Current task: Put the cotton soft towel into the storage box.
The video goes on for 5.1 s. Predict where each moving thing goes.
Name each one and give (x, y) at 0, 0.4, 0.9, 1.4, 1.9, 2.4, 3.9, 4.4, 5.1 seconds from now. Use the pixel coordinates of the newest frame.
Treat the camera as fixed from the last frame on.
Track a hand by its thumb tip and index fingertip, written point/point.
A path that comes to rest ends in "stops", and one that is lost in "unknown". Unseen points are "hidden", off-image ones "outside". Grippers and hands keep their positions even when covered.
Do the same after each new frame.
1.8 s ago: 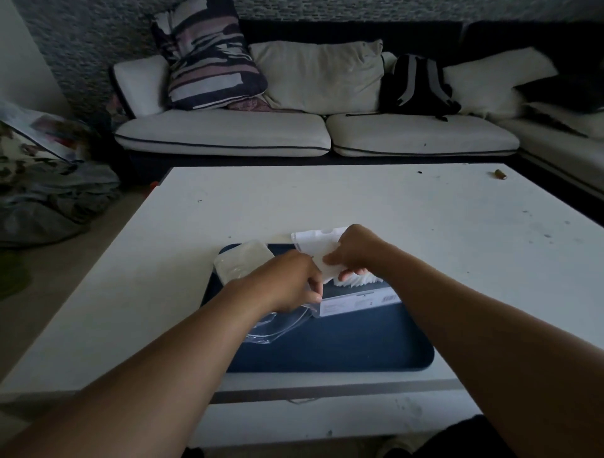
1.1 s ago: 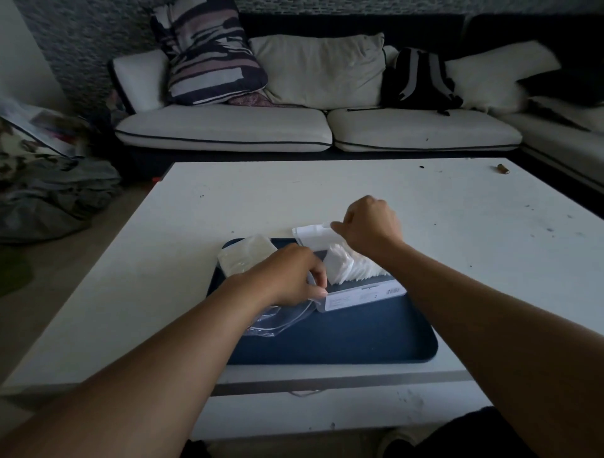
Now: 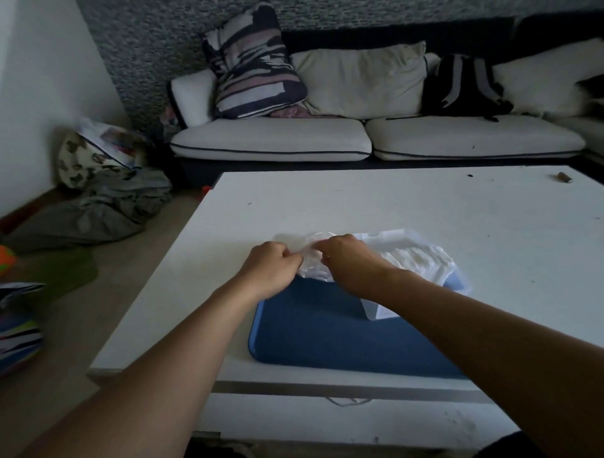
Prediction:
clear plastic bag of cotton towels: (308, 257) (310, 251) (308, 263) (307, 267) (327, 287) stops
stack of white cotton towels: hidden hidden hidden (318, 256) (333, 231) (353, 217) (363, 246) (362, 230) (387, 258)
left hand: (295, 255)/(287, 270) (307, 254)/(297, 263) (323, 250)/(298, 254) (298, 275)/(293, 250) (306, 192)/(319, 207) (316, 210)/(332, 215) (345, 236)/(357, 243) (362, 228)/(365, 231) (376, 276)/(377, 262)
right hand: (333, 263)/(315, 258) (315, 256)/(312, 242) (325, 264)/(316, 254) (315, 268)/(319, 259) (333, 230)/(323, 228) (352, 218)/(344, 217) (367, 243)/(361, 241) (359, 232)/(360, 214) (382, 256)/(400, 261)

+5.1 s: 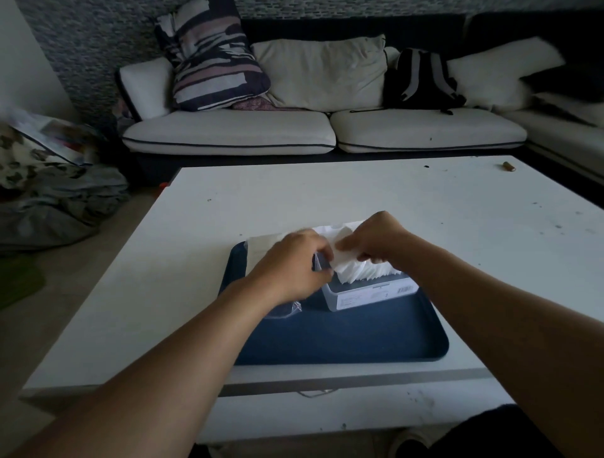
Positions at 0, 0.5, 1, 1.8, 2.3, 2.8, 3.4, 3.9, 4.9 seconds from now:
clear plastic bag of cotton towels: (264, 260) (264, 260) (264, 260) (274, 261) (274, 264) (283, 273) (287, 290) stops
stack of white cotton towels: (343, 249) (344, 271) hidden hidden hidden hidden hidden hidden hidden
stack of white cotton towels: hidden hidden hidden hidden hidden (281, 241) (297, 225) (299, 233) (333, 271)
left hand: (332, 268)/(332, 255) (328, 300)/(337, 294) (326, 297)/(337, 290) (266, 241)/(259, 244) (262, 252)/(260, 249) (265, 265)/(249, 250) (275, 187)/(298, 205) (280, 202)/(296, 201) (325, 288)/(331, 289)
right hand: (339, 248)/(357, 252) (344, 260)/(354, 249) (335, 284)/(333, 289) (295, 250)/(283, 235) (295, 264)/(282, 241) (279, 256)/(287, 238) (275, 213)/(269, 225) (282, 217)/(277, 232) (342, 269)/(340, 266)

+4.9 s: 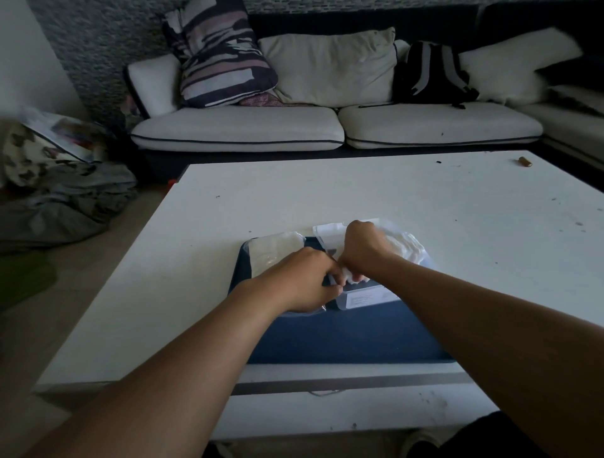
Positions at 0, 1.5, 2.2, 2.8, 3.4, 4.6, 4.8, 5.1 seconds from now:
clear plastic bag of cotton towels: (274, 259) (275, 255) (283, 278) (268, 266) (293, 296) stops
stack of white cotton towels: hidden hidden hidden (285, 256) (323, 216) (324, 211) (325, 207) (334, 209)
left hand: (338, 286)/(343, 287) (265, 220)/(257, 230) (286, 230)/(274, 241) (252, 264)/(274, 253) (329, 197)/(325, 218) (318, 209)/(334, 205) (316, 201)/(327, 200) (322, 208)/(324, 196)
right hand: (355, 267)/(353, 264) (298, 257)/(285, 247) (294, 265)/(286, 260) (293, 262)/(290, 243) (324, 227)/(315, 218) (322, 205)/(312, 211) (317, 199)/(309, 209) (329, 198)/(318, 217)

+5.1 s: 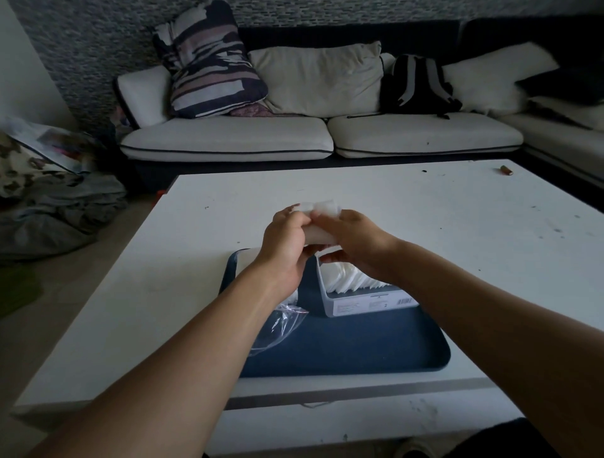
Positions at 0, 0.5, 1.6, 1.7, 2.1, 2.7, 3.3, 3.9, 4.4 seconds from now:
clear plastic bag of cotton towels: (282, 310) (282, 310) (282, 310) (282, 310) (282, 310) (263, 291) (267, 274) (268, 280) (278, 278)
stack of white cotton towels: (319, 221) (333, 256) (328, 269) hidden hidden hidden hidden hidden hidden
left hand: (307, 220)/(309, 208) (312, 262)/(317, 262) (326, 304)/(340, 303) (324, 302)/(339, 300) (324, 298)/(334, 294) (261, 323)/(246, 272) (259, 246)/(254, 253) (264, 291)/(264, 259) (279, 287)/(251, 238)
right hand: (313, 211)/(303, 229) (334, 255)/(344, 261) (340, 268)/(343, 273) (334, 278)/(340, 282) (338, 285)/(333, 291) (297, 281)/(289, 292) (285, 269)/(267, 243) (291, 280)/(274, 274) (312, 246)/(312, 238)

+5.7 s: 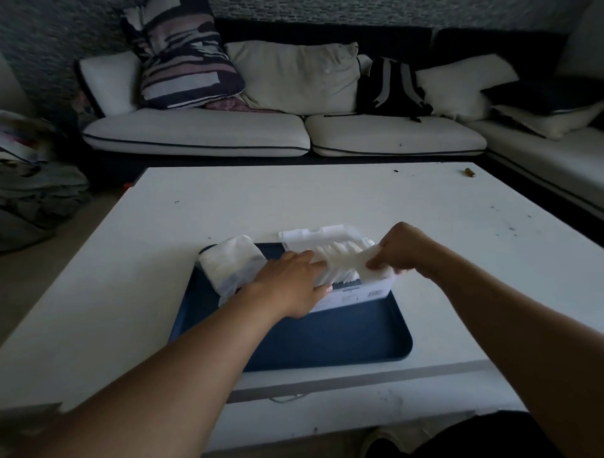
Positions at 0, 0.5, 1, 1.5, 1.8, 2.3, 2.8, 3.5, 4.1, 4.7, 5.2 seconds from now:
clear plastic bag of cotton towels: (233, 268) (233, 268) (233, 268) (233, 268) (239, 272) (224, 270) (211, 279) (208, 275) stops
stack of white cotton towels: hidden hidden hidden hidden hidden hidden hidden (292, 233) (274, 214) (358, 225) (360, 273)
left hand: (328, 284)/(323, 267) (332, 280)/(317, 265) (329, 279)/(312, 258) (337, 275)/(310, 227) (219, 231)/(216, 244) (205, 245)/(207, 258) (198, 258)/(202, 263) (210, 211)/(204, 223) (280, 185)/(290, 195) (320, 232)/(314, 236) (322, 303)/(316, 297)
right hand: (367, 268)/(387, 266) (354, 274)/(385, 251) (365, 253)/(383, 260) (361, 254)/(383, 249) (266, 305)/(256, 313) (255, 276)/(239, 256) (228, 297)/(244, 284) (292, 233)/(284, 229) (277, 201)/(257, 223) (348, 217)/(359, 224) (349, 278)/(378, 273)

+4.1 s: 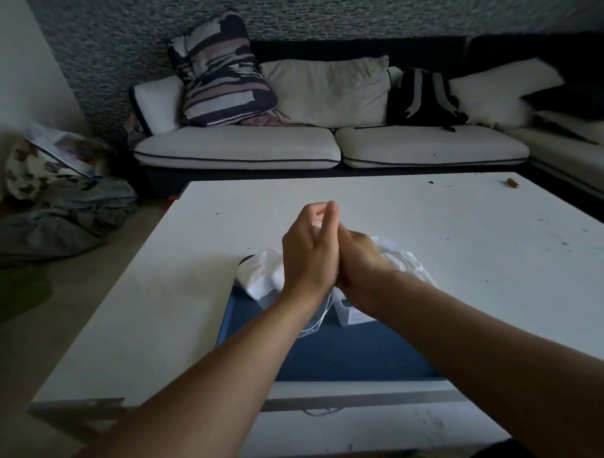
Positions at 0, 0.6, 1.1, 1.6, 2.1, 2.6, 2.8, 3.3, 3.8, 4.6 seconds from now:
clear plastic bag of cotton towels: (267, 280) (267, 280) (267, 280) (267, 280) (267, 280) (267, 280) (262, 286) (262, 281) (273, 278) (287, 277)
stack of white cotton towels: (318, 228) (399, 239) (400, 287) (392, 289) hidden hidden hidden hidden hidden hidden
left hand: (326, 201)/(334, 209) (363, 245)/(356, 249) (363, 316)/(356, 309) (339, 308)/(343, 311) (347, 309)/(342, 310) (272, 242)/(276, 232) (257, 290)/(252, 270) (254, 283)/(254, 275) (265, 273)/(265, 271) (269, 260)/(267, 260)
right hand: (322, 216)/(302, 236) (389, 230)/(400, 238) (388, 292)/(419, 288) (394, 290)/(408, 273) (376, 256)/(377, 267) (331, 312)/(318, 318) (302, 299)/(281, 296) (300, 275)/(289, 269) (284, 290)/(275, 272) (286, 292)/(284, 278)

